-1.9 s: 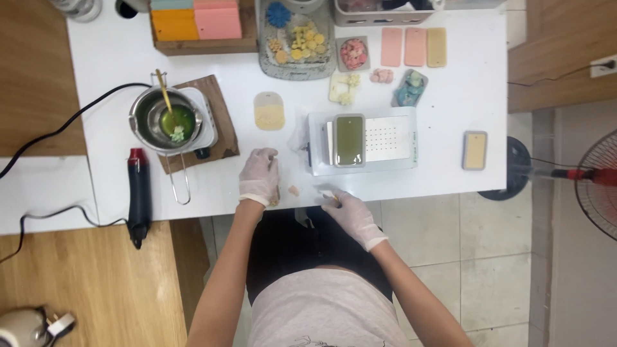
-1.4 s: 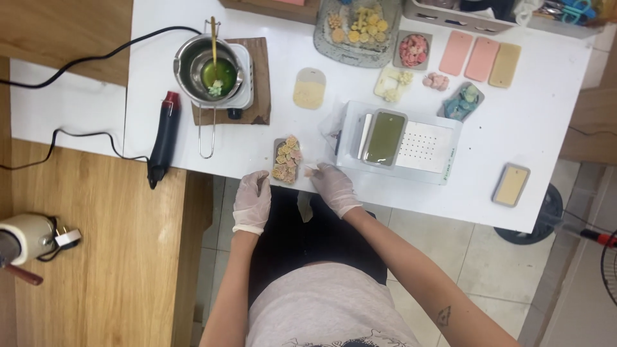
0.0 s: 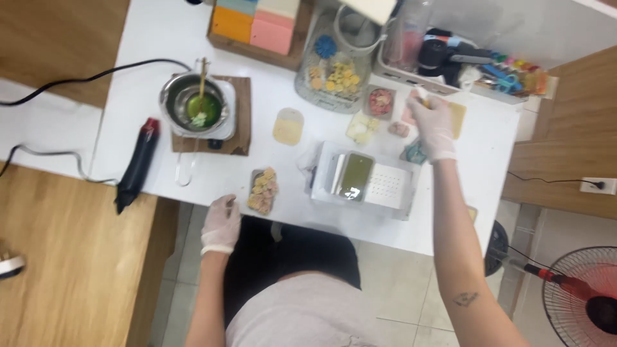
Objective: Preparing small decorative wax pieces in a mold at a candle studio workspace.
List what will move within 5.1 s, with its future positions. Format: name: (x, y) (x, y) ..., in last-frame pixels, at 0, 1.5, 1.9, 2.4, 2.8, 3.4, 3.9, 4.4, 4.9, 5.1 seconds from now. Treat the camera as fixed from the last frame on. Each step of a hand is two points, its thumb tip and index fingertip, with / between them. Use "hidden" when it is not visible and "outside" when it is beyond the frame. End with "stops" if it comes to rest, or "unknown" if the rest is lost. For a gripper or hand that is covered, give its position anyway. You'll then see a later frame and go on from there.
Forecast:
yellow-handled craft tool with white tip: (421, 100) (282, 182) (280, 190) (280, 187) (274, 183) (275, 182) (212, 98) (216, 99) (280, 184) (277, 186)
left hand: (236, 206)/(233, 198) (242, 215)/(236, 206) (243, 187)/(250, 184) (242, 185)/(247, 182) (250, 191)/(251, 182) (255, 191)/(257, 184) (254, 191)/(253, 186) (249, 190)/(248, 185) (253, 190)/(249, 182) (254, 192)/(249, 185)
right hand: (411, 101)/(416, 108) (263, 193)/(280, 180) (262, 200)/(266, 195) (267, 194)/(265, 188) (263, 185)/(264, 188) (265, 181)/(262, 186) (201, 101)/(214, 112) (203, 108)/(217, 110) (271, 187)/(271, 189) (265, 189)/(271, 185)

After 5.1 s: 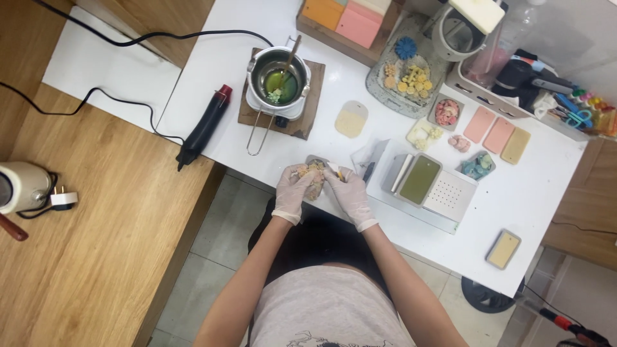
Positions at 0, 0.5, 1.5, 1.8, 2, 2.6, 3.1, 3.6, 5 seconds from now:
yellow-handled craft tool with white tip: (336, 173) (336, 173) (333, 171) (327, 118) (311, 82) (335, 175) (336, 175) (324, 105) (327, 193)
right hand: (327, 172)/(329, 170) (326, 172)/(328, 181) (322, 177)/(321, 173) (312, 121)/(313, 124) (296, 86)/(301, 82) (326, 175)/(327, 180) (327, 173)/(324, 175) (311, 109)/(312, 108) (329, 198)/(321, 185)

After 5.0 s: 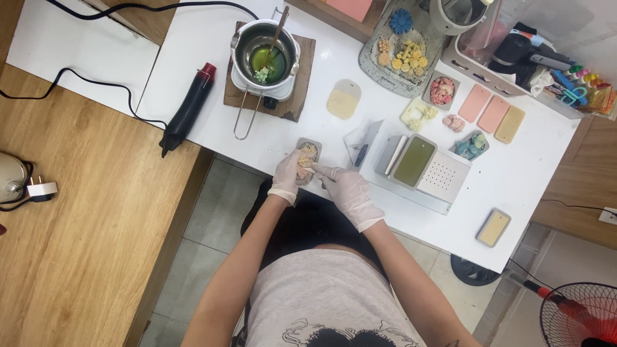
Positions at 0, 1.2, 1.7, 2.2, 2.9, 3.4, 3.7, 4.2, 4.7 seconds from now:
yellow-handled craft tool with white tip: (319, 173) (301, 92) (306, 99) (315, 172) (312, 173) (312, 173) (312, 174) (314, 170) (316, 170)
right hand: (321, 178)/(313, 165) (303, 99)/(293, 76) (315, 110)/(300, 88) (318, 177)/(313, 167) (314, 174)/(309, 167) (314, 173)/(309, 167) (310, 173)/(310, 168) (313, 170)/(316, 172) (316, 169)/(315, 166)

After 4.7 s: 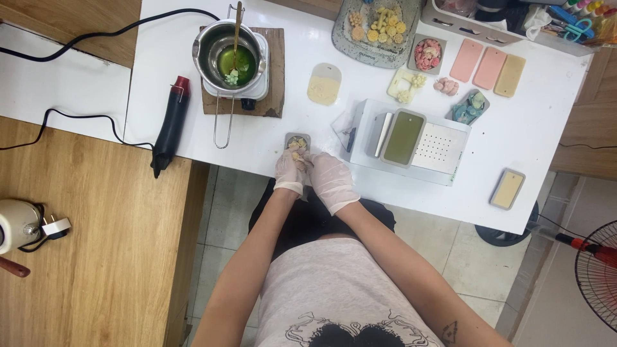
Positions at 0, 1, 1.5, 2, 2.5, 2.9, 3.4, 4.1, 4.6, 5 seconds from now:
yellow-handled craft tool with white tip: (307, 162) (307, 162) (307, 162) (315, 130) (307, 139) (298, 164) (302, 152) (308, 144) stops
left hand: (288, 150)/(298, 146) (286, 152)/(293, 149) (284, 152)/(287, 149) (280, 158)/(287, 153) (278, 152)/(287, 150) (275, 151)/(290, 147) (287, 153)/(301, 152) (274, 149)/(286, 154) (286, 139)/(293, 147) (288, 139)/(293, 140)
right hand: (306, 161)/(305, 157) (302, 164)/(300, 155) (303, 161)/(310, 164) (318, 134)/(316, 125) (302, 143)/(309, 139) (299, 164)/(305, 151) (297, 157)/(302, 151) (298, 150)/(300, 154) stops

